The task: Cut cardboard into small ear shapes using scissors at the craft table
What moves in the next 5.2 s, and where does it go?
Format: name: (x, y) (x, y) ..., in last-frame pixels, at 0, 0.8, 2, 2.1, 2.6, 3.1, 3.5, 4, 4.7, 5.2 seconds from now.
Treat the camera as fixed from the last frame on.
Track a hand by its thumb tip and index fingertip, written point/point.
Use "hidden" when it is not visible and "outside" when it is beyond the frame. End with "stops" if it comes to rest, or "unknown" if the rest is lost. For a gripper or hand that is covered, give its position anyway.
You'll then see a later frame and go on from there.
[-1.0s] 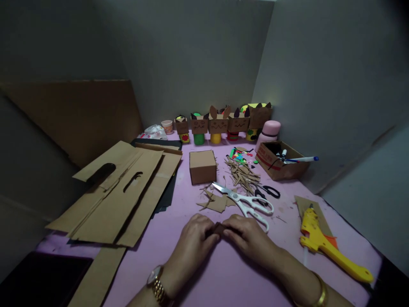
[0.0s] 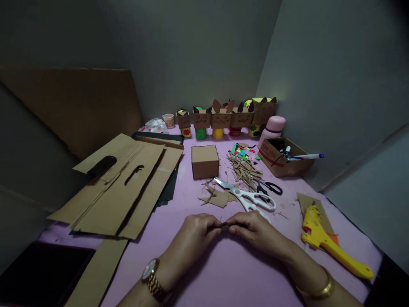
small cardboard ear cutouts: (224, 226) (224, 224) (224, 228) (225, 229) (221, 215) (223, 215) (222, 213) (222, 215) (224, 223) (223, 223)
left hand: (222, 231)/(224, 233) (223, 229)/(223, 237) (222, 228)/(225, 231) (225, 229)/(224, 230) (223, 214)/(222, 215) (225, 216)/(225, 215) (224, 214)/(225, 214) (223, 220)/(225, 220) (223, 227)/(225, 234) (223, 229)/(223, 234)
right hand: (230, 230)/(222, 232) (228, 226)/(223, 232) (227, 228)/(226, 234) (226, 228)/(227, 236) (222, 234)/(222, 229) (224, 229)/(224, 229) (230, 213)/(227, 229) (227, 223)/(220, 215) (231, 227)/(226, 232) (229, 226)/(229, 235)

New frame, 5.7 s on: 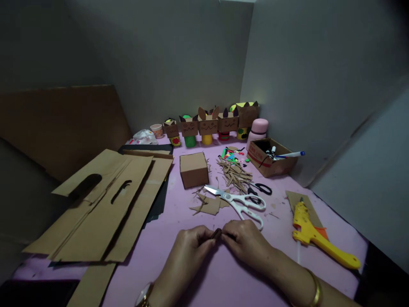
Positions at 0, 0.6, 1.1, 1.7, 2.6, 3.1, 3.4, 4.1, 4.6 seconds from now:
small cardboard ear cutouts: (217, 234) (217, 229) (215, 226) (215, 229) (214, 228) (214, 228) (215, 228) (211, 225) (212, 225)
left hand: (215, 241)/(220, 245) (216, 235)/(223, 234) (216, 236)/(218, 216) (210, 231)/(215, 233) (212, 232)/(219, 229) (212, 231)/(219, 230) (213, 232)/(219, 233) (214, 225)/(213, 224) (215, 227)/(215, 225)
right hand: (223, 235)/(225, 246) (222, 235)/(219, 237) (219, 228)/(219, 235) (219, 231)/(213, 234) (221, 229)/(212, 233) (221, 230)/(213, 231) (220, 229)/(213, 232) (217, 229)/(215, 228) (216, 238)/(217, 243)

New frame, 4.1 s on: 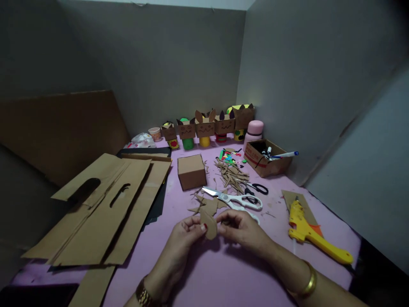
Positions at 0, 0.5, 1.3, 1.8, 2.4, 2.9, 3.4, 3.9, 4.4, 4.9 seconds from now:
small cardboard ear cutouts: (209, 225) (210, 225) (207, 224) (186, 212) (173, 212) (174, 214) (177, 218) stops
white-handled scissors: hidden hidden hidden (229, 202) (230, 205) (223, 216) (209, 235) (209, 235) (211, 233) (215, 233)
left hand: (211, 226)/(211, 225) (213, 227)/(213, 226) (213, 228)/(215, 224) (188, 216)/(186, 212) (176, 211)/(177, 205) (180, 214)/(180, 210) (185, 219)/(183, 216) stops
right hand: (215, 229)/(213, 229) (213, 238)/(215, 243) (214, 230)/(217, 239) (241, 212)/(232, 198) (242, 214)/(236, 206) (216, 238)/(216, 219) (206, 261)/(202, 227) (200, 262)/(200, 228) (209, 258)/(203, 225) (214, 259)/(207, 225)

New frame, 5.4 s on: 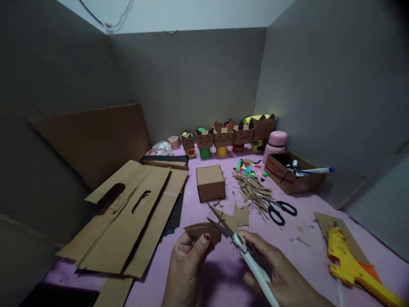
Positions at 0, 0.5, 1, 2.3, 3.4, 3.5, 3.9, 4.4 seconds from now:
small cardboard ear cutouts: (204, 233) (207, 234) (208, 234) (214, 236) (218, 242) (222, 245) (222, 246) (224, 250)
left hand: (212, 235)/(208, 232) (215, 236)/(214, 233) (214, 236)/(215, 234) (221, 241)/(223, 244) (221, 251)/(227, 249) (222, 256)/(231, 253) (226, 254)/(232, 254) (227, 261)/(234, 263)
right hand: (244, 281)/(234, 236) (249, 287)/(231, 241) (251, 285)/(236, 247) (258, 274)/(245, 260) (260, 274)/(241, 251) (258, 277)/(239, 249) (260, 275)/(251, 269) (254, 276)/(240, 259)

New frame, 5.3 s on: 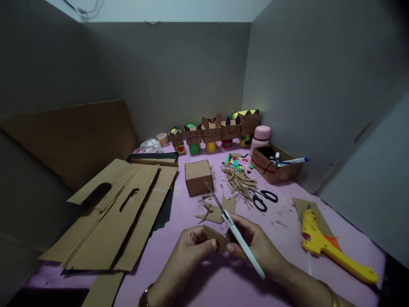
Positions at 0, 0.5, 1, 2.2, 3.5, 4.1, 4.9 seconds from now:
small cardboard ear cutouts: (216, 239) (221, 243) (223, 258) (216, 231) (198, 222) (199, 222) (202, 225)
white-handled scissors: (233, 228) (231, 229) (229, 234) (240, 217) (235, 235) stops
left hand: (221, 243)/(225, 248) (230, 252)/(224, 261) (230, 274)/(229, 279) (220, 234)/(224, 240) (196, 226)/(199, 225) (198, 225)/(200, 225) (202, 228)/(204, 231)
right hand: (223, 253)/(219, 220) (223, 255)/(218, 223) (223, 258)/(217, 226) (225, 240)/(228, 211) (239, 259)/(222, 225) (240, 257)/(221, 227) (241, 256)/(223, 230)

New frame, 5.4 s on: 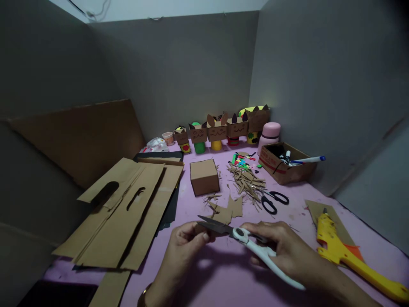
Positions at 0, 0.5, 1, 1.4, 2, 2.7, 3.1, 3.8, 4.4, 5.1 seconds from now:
small cardboard ear cutouts: (209, 230) (211, 233) (212, 235) (214, 239) (216, 238) (226, 246) (228, 234) (203, 222) (207, 225) (210, 227)
white-handled scissors: (247, 240) (246, 242) (246, 242) (248, 244) (249, 232) (238, 233) (242, 222) (240, 231) (237, 241) (239, 242)
left hand: (211, 233)/(213, 238) (213, 236)/(217, 242) (212, 241)/(218, 244) (215, 246)/(223, 246) (219, 243)/(227, 244) (236, 254)/(229, 267) (231, 240)/(231, 237) (204, 221)/(205, 218) (209, 225)/(212, 224) (211, 228)/(213, 224)
right hand: (253, 261)/(242, 252) (249, 265)/(236, 247) (250, 262)/(236, 244) (253, 261)/(244, 254) (248, 255)/(235, 224) (231, 258)/(225, 227) (230, 242)/(233, 214) (242, 254)/(232, 221) (241, 270)/(225, 231) (242, 267)/(230, 238)

